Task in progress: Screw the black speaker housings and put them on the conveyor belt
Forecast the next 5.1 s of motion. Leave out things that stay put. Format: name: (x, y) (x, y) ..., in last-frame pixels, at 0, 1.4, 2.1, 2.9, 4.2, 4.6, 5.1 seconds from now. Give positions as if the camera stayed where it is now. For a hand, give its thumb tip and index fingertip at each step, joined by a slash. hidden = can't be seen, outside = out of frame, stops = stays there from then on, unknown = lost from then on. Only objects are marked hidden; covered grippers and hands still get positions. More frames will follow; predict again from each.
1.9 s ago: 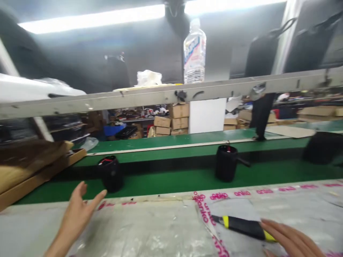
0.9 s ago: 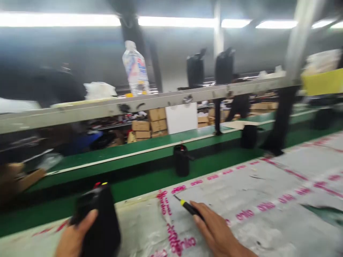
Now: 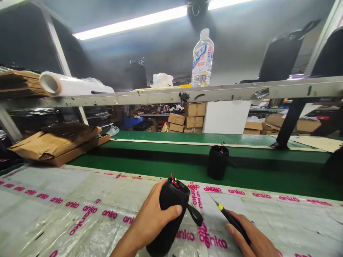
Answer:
black and yellow utility knife: (232, 220) (230, 246) (228, 243) (213, 232) (220, 224) (223, 225) (223, 220)
black speaker housing: (169, 214) (179, 237) (181, 237) (178, 241) (183, 246) (183, 247) (175, 243)
left hand: (176, 204)/(167, 180) (204, 230)/(194, 203) (206, 235)/(200, 205) (194, 225)/(186, 195) (198, 225)/(189, 195) stops
right hand: (231, 226)/(227, 213) outside/(228, 250) (239, 256)/(232, 255) (223, 245)/(222, 240) (246, 246)/(232, 237) (253, 251)/(238, 240) (260, 255)/(239, 239)

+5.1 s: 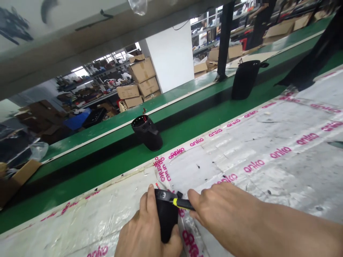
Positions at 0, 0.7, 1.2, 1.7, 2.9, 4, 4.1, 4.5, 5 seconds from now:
black and yellow utility knife: (183, 203) (200, 218) (199, 218) (198, 218) (193, 213) (206, 219) (205, 219) (205, 219) (198, 217)
black speaker housing: (166, 214) (171, 219) (173, 221) (173, 222) (167, 220) (178, 223) (178, 223) (179, 223) (174, 220)
left hand: (165, 221)/(151, 186) (168, 229)/(157, 187) (172, 228)/(157, 189) (173, 229)/(158, 190) (165, 230)/(151, 189) (175, 233)/(159, 192) (174, 234)/(159, 192) (175, 233)/(160, 192) (172, 232)/(155, 188)
right hand: (222, 219)/(201, 216) (209, 225)/(206, 224) (207, 226)/(209, 226) (207, 225)/(207, 227) (207, 221)/(201, 214) (214, 223)/(216, 229) (213, 222)/(214, 228) (215, 223)/(214, 230) (206, 222)/(211, 226)

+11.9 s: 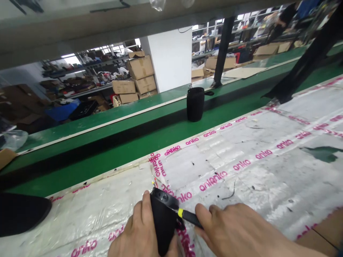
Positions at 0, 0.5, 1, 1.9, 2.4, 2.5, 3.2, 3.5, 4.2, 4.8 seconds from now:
black and yellow utility knife: (189, 216) (186, 213) (180, 205) (185, 213) (183, 213) (184, 212) (195, 214) (193, 221) (188, 218) (191, 228)
black speaker housing: hidden (162, 216) (154, 220) (160, 217) (162, 216) (162, 215) (165, 222) (164, 224) (163, 218) (157, 225)
right hand: (220, 230)/(203, 228) (211, 238)/(196, 224) (183, 214)/(184, 211) (193, 219)/(193, 219) (213, 226)/(198, 222) (211, 225)/(196, 220) (201, 223)/(199, 223) (200, 231)/(200, 231) (195, 228)/(198, 229) (198, 237)/(194, 231)

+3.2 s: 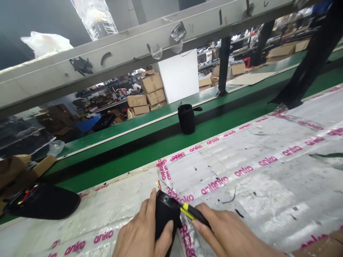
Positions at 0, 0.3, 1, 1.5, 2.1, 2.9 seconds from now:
black and yellow utility knife: (193, 212) (192, 219) (187, 216) (186, 220) (188, 210) (191, 219)
black speaker housing: (167, 216) (166, 218) (166, 215) (161, 219) (160, 209) (166, 214)
left hand: (163, 218)/(154, 190) (167, 219)/(158, 196) (165, 220)/(155, 193) (161, 215)/(152, 190) (160, 215)/(147, 187) (164, 223)/(152, 192)
right hand: (198, 220)/(196, 221) (197, 228)/(198, 228) (194, 225)/(196, 226) (191, 226)/(189, 223) (192, 219)/(190, 220) (194, 225)/(197, 227)

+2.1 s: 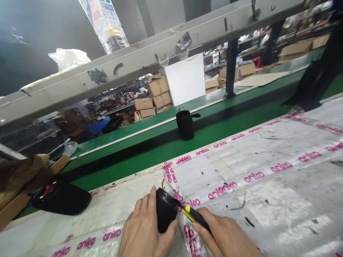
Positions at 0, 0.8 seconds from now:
black and yellow utility knife: (195, 214) (197, 223)
black speaker housing: (166, 211) (172, 216)
left hand: (166, 216)/(154, 188) (171, 225)/(159, 193)
right hand: (198, 223)/(196, 224) (201, 230)/(204, 232)

